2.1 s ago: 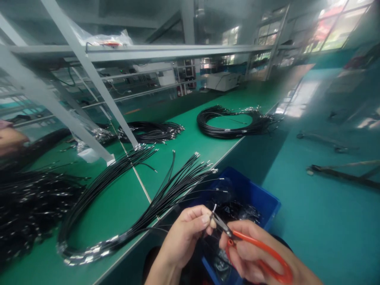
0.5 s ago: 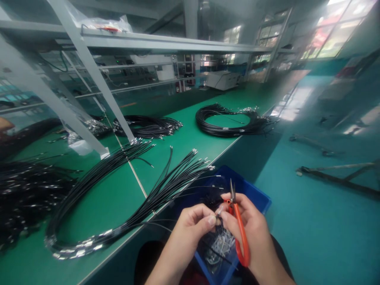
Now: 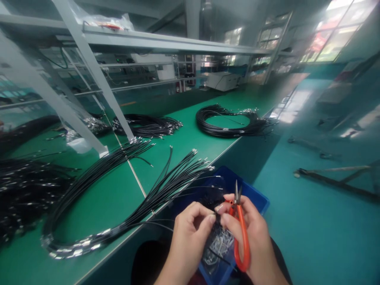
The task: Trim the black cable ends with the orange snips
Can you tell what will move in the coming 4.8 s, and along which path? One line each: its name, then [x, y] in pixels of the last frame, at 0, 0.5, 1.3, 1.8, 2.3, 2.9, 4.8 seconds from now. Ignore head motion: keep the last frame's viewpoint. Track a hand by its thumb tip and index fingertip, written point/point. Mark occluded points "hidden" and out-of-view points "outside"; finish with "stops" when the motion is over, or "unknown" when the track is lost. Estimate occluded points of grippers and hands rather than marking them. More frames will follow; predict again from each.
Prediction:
orange-handled snips: [240, 222] [237, 220] [234, 235] [235, 232] [238, 242] [250, 218] [276, 210]
black cable with stripped end: [159, 225] [160, 225] [149, 224] [152, 223] [152, 223] [191, 238] hidden
left hand: [215, 216]/[215, 225] [215, 214]/[214, 224] [201, 207]/[202, 217] [206, 212]/[207, 220] [203, 209]/[205, 218] [164, 207]/[168, 205] unknown
right hand: [221, 210]/[227, 198] [218, 209]/[227, 199] [224, 249]/[218, 232] [225, 238]/[216, 231] [227, 253]/[223, 238] [246, 219]/[239, 215] [253, 218]/[249, 200]

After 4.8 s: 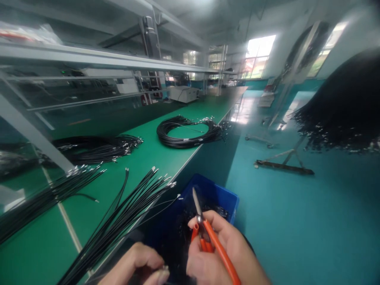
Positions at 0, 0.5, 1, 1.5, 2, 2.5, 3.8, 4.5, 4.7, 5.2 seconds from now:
orange-handled snips: [209, 236] [195, 242] [195, 238] [202, 243] [199, 244] [192, 249] [190, 246] [188, 251] [190, 255] [179, 264]
right hand: [179, 262]/[189, 229] [172, 241]/[182, 224] [176, 231]/[183, 219] [182, 243]/[193, 218] [180, 241]/[188, 220] [173, 245]/[182, 226] [177, 240]/[179, 228] [170, 243]/[181, 223] [172, 246]/[181, 224] [178, 253]/[175, 237]

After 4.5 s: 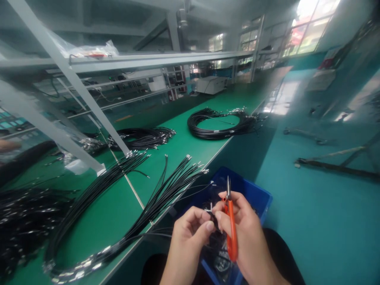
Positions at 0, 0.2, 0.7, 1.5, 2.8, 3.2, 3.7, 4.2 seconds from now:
orange-handled snips: [231, 217] [233, 219] [223, 225] [226, 240] [229, 249] [234, 242] [234, 217] [234, 219]
black cable with stripped end: [157, 234] [157, 233] [154, 232] [160, 227] [161, 225] [159, 227] stops
left hand: [216, 222]/[212, 227] [214, 220]/[210, 225] [208, 217]/[208, 219] [211, 215]/[211, 215] [209, 212]/[211, 214] [208, 213]/[211, 217] [215, 220]/[217, 228] [214, 218]/[216, 227]
right hand: [215, 208]/[223, 196] [217, 210]/[224, 196] [220, 218]/[218, 205] [209, 240]/[211, 233] [216, 252]/[218, 243] [219, 256]/[220, 242] [218, 206]/[224, 196] [216, 208]/[224, 200]

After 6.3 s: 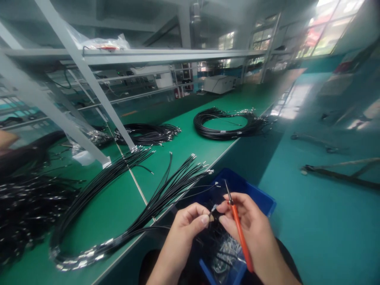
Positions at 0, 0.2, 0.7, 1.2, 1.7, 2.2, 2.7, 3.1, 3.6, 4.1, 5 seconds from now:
orange-handled snips: [238, 223] [233, 221] [235, 223] [234, 222] [231, 227] [232, 237] [233, 236] [232, 236] [236, 243] [236, 238] [240, 238]
left hand: [210, 216]/[211, 223] [212, 217]/[212, 224] [212, 217]/[213, 227] [212, 217]/[213, 227] [212, 220]/[215, 227] [198, 208]/[199, 217] [201, 213]/[202, 220] [200, 213]/[203, 220] [200, 213]/[203, 220] [203, 216]/[204, 223] [204, 213]/[207, 223]
right hand: [217, 214]/[226, 200] [213, 211]/[222, 198] [214, 209]/[222, 199] [214, 211]/[222, 201] [216, 210]/[223, 202] [217, 252]/[213, 230] [222, 241]/[212, 237] [218, 241]/[213, 237] [222, 256]/[218, 245] [223, 239]/[217, 236] [232, 245]/[224, 240]

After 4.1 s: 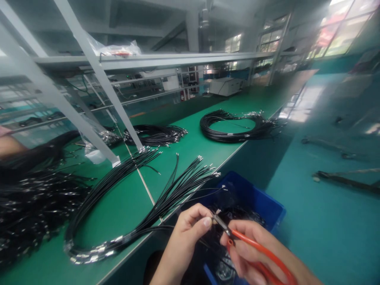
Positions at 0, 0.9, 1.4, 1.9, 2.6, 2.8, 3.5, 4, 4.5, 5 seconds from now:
orange-handled snips: [246, 242] [250, 243] [246, 248] [271, 233] [281, 212] [286, 220] [257, 224] [250, 226] [245, 227] [246, 224]
black cable with stripped end: [161, 227] [161, 228] [162, 227] [166, 227] [203, 240] hidden hidden hidden hidden hidden
black cable with stripped end: hidden hidden hidden hidden [194, 194] [178, 227] [179, 221] [179, 223] [175, 222] [174, 221]
left hand: [212, 218]/[213, 225] [213, 215]/[216, 225] [212, 217]/[216, 227] [225, 223]/[227, 229] [189, 202]/[192, 201] [231, 217]/[233, 217] [232, 224]/[235, 230] [232, 224]/[231, 229] [224, 213]/[225, 224] [226, 216]/[224, 220]
right hand: [233, 242]/[226, 240] [243, 249]/[233, 243] [230, 256]/[230, 248] [259, 227]/[248, 218] [268, 203]/[267, 198] [265, 204]/[268, 199] [239, 213]/[245, 201] [234, 214]/[236, 206] [228, 216]/[231, 206] [230, 215]/[231, 204]

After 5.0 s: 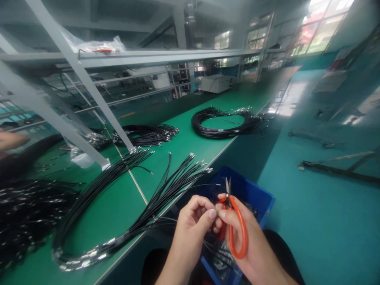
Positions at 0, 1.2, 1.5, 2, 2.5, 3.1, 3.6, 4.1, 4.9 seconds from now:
orange-handled snips: [233, 215] [236, 214] [223, 216] [226, 237] [226, 237] [231, 237] [232, 235] [247, 223] [231, 222]
black cable with stripped end: [165, 219] [164, 219] [163, 220] [161, 216] [167, 213] [166, 213] [167, 211] [170, 214] [170, 218]
left hand: [215, 209]/[213, 213] [213, 213]/[209, 220] [215, 214]/[211, 223] [204, 207]/[202, 208] [211, 210]/[209, 211] [210, 208]/[211, 207] [212, 209]/[216, 212] [217, 213]/[222, 217] [219, 215]/[221, 223]
right hand: [219, 208]/[220, 198] [219, 204]/[227, 192] [216, 209]/[218, 197] [209, 242]/[211, 232] [205, 233]/[210, 228] [214, 240]/[217, 237] [212, 232]/[215, 232] [227, 210]/[233, 200] [227, 212]/[228, 201]

